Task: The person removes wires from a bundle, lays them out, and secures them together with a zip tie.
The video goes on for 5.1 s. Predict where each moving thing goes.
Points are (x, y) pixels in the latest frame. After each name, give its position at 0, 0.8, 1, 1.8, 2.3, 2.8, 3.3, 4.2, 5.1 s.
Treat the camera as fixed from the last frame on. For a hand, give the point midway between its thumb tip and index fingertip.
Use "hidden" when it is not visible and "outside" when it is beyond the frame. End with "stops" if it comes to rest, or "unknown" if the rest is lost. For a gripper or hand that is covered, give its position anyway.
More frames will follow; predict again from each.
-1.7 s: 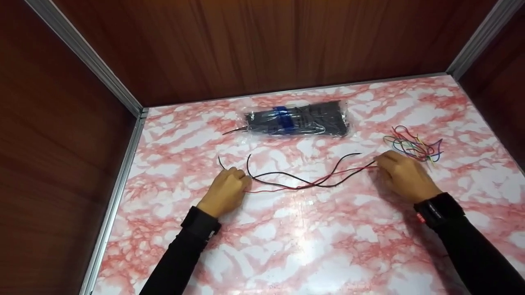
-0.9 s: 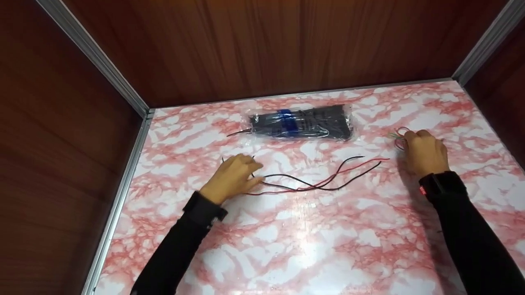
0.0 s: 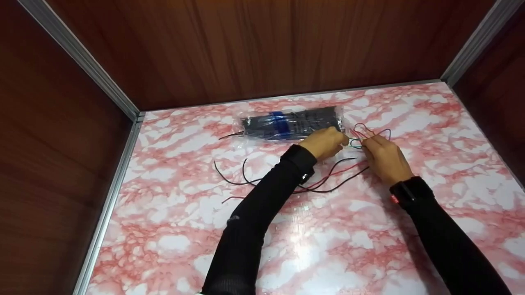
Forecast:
yellow and green wires: (353, 143) (357, 142) (358, 141) (362, 147) (360, 155) (359, 138) (311, 117) (325, 137) (313, 156)
red wire: (367, 131) (376, 130) (377, 131) (379, 135) (379, 138) (374, 137) (416, 148) (426, 135) (426, 135)
blue wire: (379, 134) (369, 128) (370, 126) (365, 125) (363, 126) (355, 121) (405, 115) (424, 110) (424, 110)
left hand: (346, 144) (352, 139) (355, 138) (348, 140) (347, 151) (350, 131) (302, 121) (310, 129) (289, 157)
right hand: (367, 145) (375, 145) (377, 145) (384, 151) (383, 153) (391, 143) (433, 142) (369, 136) (368, 154)

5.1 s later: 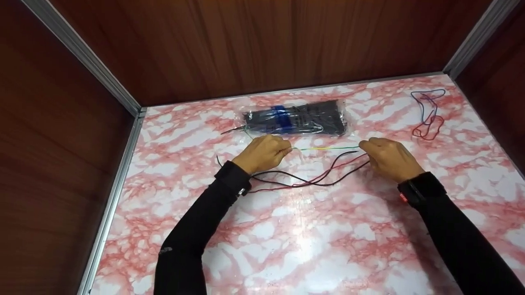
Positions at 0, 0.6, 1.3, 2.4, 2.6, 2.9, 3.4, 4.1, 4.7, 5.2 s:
yellow and green wires: (316, 149) (310, 159) (303, 178) (295, 167) (295, 164) (297, 169) (303, 172) (299, 170) stops
red wire: (429, 128) (429, 128) (429, 128) (429, 128) (429, 128) (429, 128) (429, 128) (412, 128) (349, 130) (342, 135)
blue wire: (427, 102) (427, 102) (427, 102) (427, 102) (427, 102) (427, 102) (427, 102) (427, 102) (371, 121) (371, 125)
left hand: (291, 150) (276, 164) (271, 177) (260, 177) (258, 173) (261, 176) (261, 176) (261, 173) (298, 146) (337, 137)
right hand: (370, 147) (375, 153) (368, 167) (371, 165) (373, 168) (371, 167) (380, 155) (413, 135) (357, 136) (350, 139)

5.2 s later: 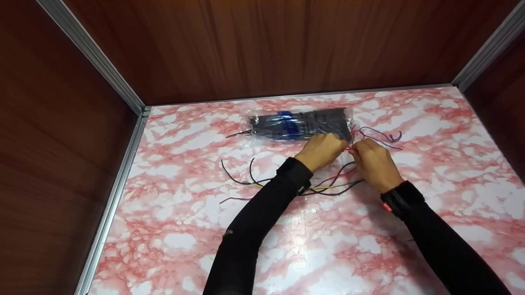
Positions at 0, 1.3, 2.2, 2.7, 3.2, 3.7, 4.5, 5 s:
red wire: (351, 145) (353, 148) (341, 158) (322, 155) (323, 148) (329, 143) (318, 155) (310, 145)
blue wire: (381, 137) (374, 150) (368, 154) (373, 148) (368, 135) (370, 136) (355, 156) (357, 149)
left hand: (345, 146) (324, 138) (317, 150) (304, 147) (294, 143) (283, 143) (281, 141) (265, 141)
right hand: (359, 150) (417, 153) (385, 152) (350, 157) (371, 147) (382, 137) (356, 149) (360, 143)

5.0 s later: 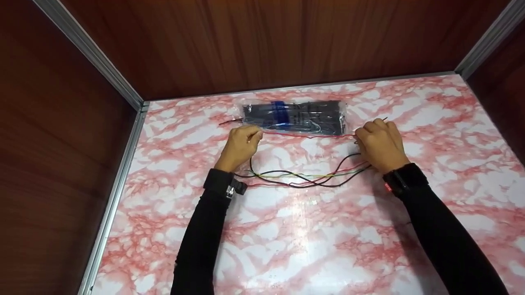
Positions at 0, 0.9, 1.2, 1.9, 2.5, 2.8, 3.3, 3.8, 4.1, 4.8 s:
red wire: (310, 137) (310, 139) (308, 145) (316, 144) (317, 146) (311, 144) (312, 144) (310, 149) (310, 161) (335, 173)
blue wire: (358, 139) (359, 139) (349, 146) (385, 128) (402, 135) (395, 132) stops
left hand: (265, 134) (267, 133) (271, 131) (278, 127) (277, 131) (274, 134) (262, 150) (253, 154) (250, 162) (277, 190)
right hand: (361, 134) (369, 133) (361, 136) (378, 129) (370, 132) (357, 144) (374, 135) (380, 150) (377, 157) (399, 156)

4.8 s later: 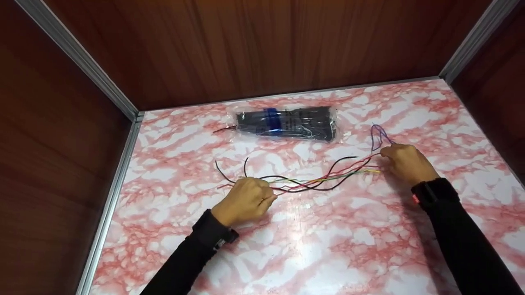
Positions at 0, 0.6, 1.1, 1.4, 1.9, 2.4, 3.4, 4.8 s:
red wire: (326, 176) (306, 168) (293, 175) (305, 177) stops
blue wire: (382, 134) (382, 134) (382, 134) (382, 134) (382, 134) (382, 134) (374, 135) (309, 154)
left hand: (270, 195) (245, 173) (231, 171) (244, 183) (243, 183) (244, 181) (262, 177) (274, 162)
right hand: (388, 158) (377, 161) (368, 168) (381, 169) (376, 165) (376, 168) (387, 144) (359, 152)

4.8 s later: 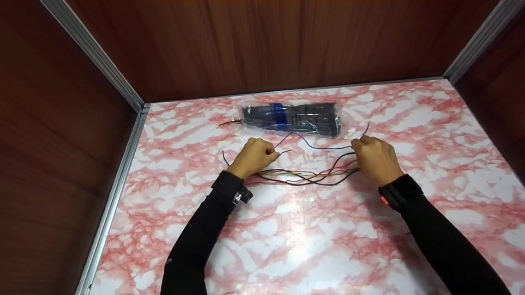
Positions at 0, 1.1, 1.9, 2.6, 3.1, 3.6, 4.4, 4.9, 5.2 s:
blue wire: (316, 147) (318, 148) (323, 152) (317, 155) (307, 158) (316, 161) (307, 171) (322, 179) (313, 173)
left hand: (280, 155) (279, 142) (281, 151) (264, 162) (251, 158) (254, 164) (245, 167) (266, 192) (251, 180)
right hand: (363, 147) (371, 150) (379, 148) (386, 152) (369, 157) (378, 163) (371, 172) (386, 162) (380, 165)

